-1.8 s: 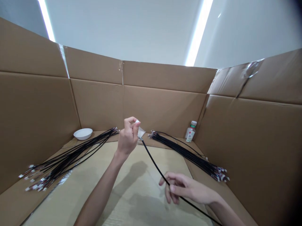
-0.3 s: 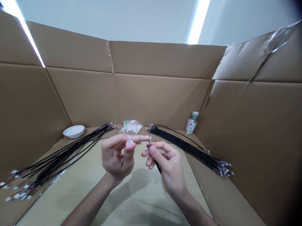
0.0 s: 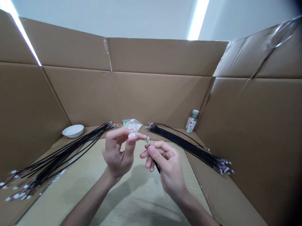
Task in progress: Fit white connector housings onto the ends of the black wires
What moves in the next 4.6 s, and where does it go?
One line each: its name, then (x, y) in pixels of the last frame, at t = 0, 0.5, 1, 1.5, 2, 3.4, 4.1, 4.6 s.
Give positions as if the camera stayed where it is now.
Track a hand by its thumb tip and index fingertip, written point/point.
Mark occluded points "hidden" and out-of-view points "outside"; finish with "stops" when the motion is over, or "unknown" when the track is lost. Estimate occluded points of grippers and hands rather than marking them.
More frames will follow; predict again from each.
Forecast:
black cable with colored wire ends: (159, 169) (160, 164) (164, 168) (206, 201) (204, 197) (210, 196) (225, 202) (223, 203)
white connector housing: (132, 135) (133, 132) (139, 140) (144, 135) (150, 146) (149, 144) (156, 151) (154, 151)
left hand: (134, 138)/(131, 132) (136, 133)/(134, 132) (141, 142)/(139, 137) (148, 138)/(145, 138) (153, 148)/(150, 148) (150, 147)/(149, 142) (159, 156)/(156, 152) (156, 155)/(154, 151)
right hand: (148, 146)/(146, 149) (153, 142)/(150, 146) (156, 141)/(153, 144) (157, 143)/(156, 144) (157, 147)/(157, 148) (164, 153)/(170, 153) (169, 160)/(167, 160) (168, 161)/(167, 162)

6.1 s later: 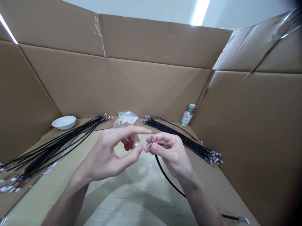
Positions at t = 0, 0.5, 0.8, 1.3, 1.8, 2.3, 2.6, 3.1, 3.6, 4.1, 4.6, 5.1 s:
black cable with colored wire ends: (173, 185) (172, 184) (172, 185) (174, 179) (198, 193) (197, 184) (198, 184) (197, 185) (196, 185) (195, 182) (199, 187) (180, 187)
white connector housing: (137, 144) (135, 143) (135, 140) (139, 137) (140, 139) (145, 134) (150, 140) (152, 142) (152, 141) (152, 142) (152, 145) (151, 140)
left hand: (139, 146)/(152, 134) (139, 144)/(149, 137) (139, 141)/(146, 138) (142, 139)/(143, 142) (142, 138)/(143, 142) (146, 137)/(149, 132) (150, 143)/(150, 140) (153, 144)/(153, 143) (152, 143)/(153, 142) (150, 143)/(153, 144) (150, 146)/(153, 148) (149, 142)/(151, 143)
right hand: (148, 147)/(150, 142) (149, 145)/(150, 141) (149, 145)/(149, 136) (144, 152)/(149, 138) (152, 140)/(152, 142) (164, 137)/(163, 140) (162, 140)/(161, 143) (158, 142)/(159, 145) (159, 141)/(159, 144) (158, 140)/(157, 145) (156, 140)/(157, 148) (153, 143)/(154, 144)

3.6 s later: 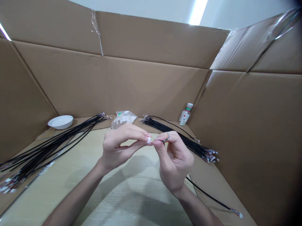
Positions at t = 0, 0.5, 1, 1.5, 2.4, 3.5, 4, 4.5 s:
black cable with colored wire ends: (192, 182) (191, 180) (194, 184) (176, 185) (194, 181) (176, 177) (179, 175) (227, 201)
white connector housing: (149, 140) (149, 141) (149, 144) (148, 139) (152, 142) (150, 137) (149, 138) (151, 152)
left hand: (149, 142)/(150, 141) (147, 142)/(150, 143) (148, 145)/(150, 147) (146, 141)/(148, 142) (152, 145)/(154, 146) (148, 139)/(150, 141) (147, 139)/(149, 143) (153, 152)/(147, 156)
right hand: (156, 140)/(156, 143) (155, 139)/(154, 144) (153, 139)/(154, 147) (150, 142)/(151, 143) (157, 140)/(156, 143) (154, 135)/(155, 140) (159, 136)/(159, 140) (158, 158)/(157, 162)

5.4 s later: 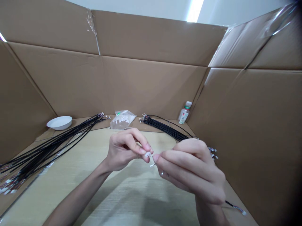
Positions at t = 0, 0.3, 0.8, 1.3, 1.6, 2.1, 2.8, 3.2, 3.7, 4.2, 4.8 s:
black cable with colored wire ends: (228, 203) (226, 202) (183, 190) (172, 189) (170, 183) (171, 183) (177, 185) (215, 201) (216, 201) (177, 181) (175, 183)
white connector housing: (148, 154) (148, 154) (150, 153) (148, 137) (147, 140) (146, 137) (148, 143) (148, 146) (149, 146) (147, 145) (143, 141)
left hand: (149, 156)/(144, 156) (149, 157)/(144, 155) (151, 154)/(149, 155) (145, 141)/(149, 138) (145, 139)/(149, 141) (146, 138)/(148, 138) (149, 143)/(150, 142) (150, 146)/(151, 145) (150, 146)/(152, 147) (149, 144)/(149, 147) (143, 141)/(152, 138)
right hand: (161, 161)/(158, 162) (162, 160)/(155, 161) (162, 149)/(161, 157) (154, 138)/(157, 141) (151, 143)/(152, 145) (150, 138)/(154, 143) (156, 143)/(159, 147) (156, 145)/(156, 153) (156, 147)/(155, 154) (152, 145)/(153, 148) (151, 140)/(153, 142)

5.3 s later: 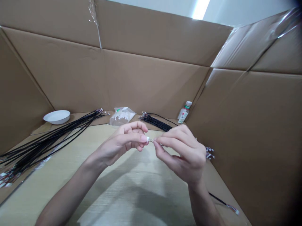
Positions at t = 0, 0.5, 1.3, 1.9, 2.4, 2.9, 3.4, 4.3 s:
black cable with colored wire ends: (211, 195) (212, 194) (216, 196) (214, 193) (204, 188) (181, 178) (180, 185) (178, 180)
white connector housing: (148, 139) (148, 140) (150, 139) (151, 138) (151, 138) (153, 144) (152, 140) (148, 128)
left hand: (151, 139)/(148, 132) (150, 140)/(146, 133) (151, 140)/(147, 133) (153, 138)/(145, 130) (153, 137)/(145, 127) (155, 143)/(147, 131) (154, 139)/(147, 127) (147, 127)/(149, 128)
right hand: (157, 140)/(156, 147) (155, 143)/(153, 151) (156, 144)/(154, 151) (157, 141)/(153, 144) (159, 140)/(166, 130) (154, 142)/(172, 130) (156, 142)/(174, 128) (146, 142)/(153, 129)

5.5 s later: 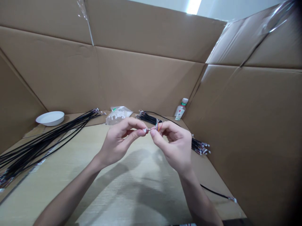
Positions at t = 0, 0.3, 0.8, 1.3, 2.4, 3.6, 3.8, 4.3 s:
black cable with colored wire ends: (203, 186) (178, 171) (172, 171) (170, 173) (158, 155) (152, 157) (151, 156) (150, 148)
white connector housing: (144, 131) (145, 133) (138, 139) (136, 137) (137, 133) (138, 133) (137, 133) hidden
left hand: (143, 132)/(145, 129) (145, 135)/(146, 130) (140, 141)/(149, 128) (138, 138)/(142, 129) (140, 135)/(145, 133) (141, 129)/(142, 129) (140, 127)/(142, 127) (139, 131)/(146, 131)
right hand: (151, 131)/(153, 134) (150, 133)/(151, 135) (145, 139)/(148, 144) (143, 136)/(147, 139) (146, 131)/(147, 132) (141, 130)/(137, 136) (141, 129)/(136, 134) (145, 126)/(141, 130)

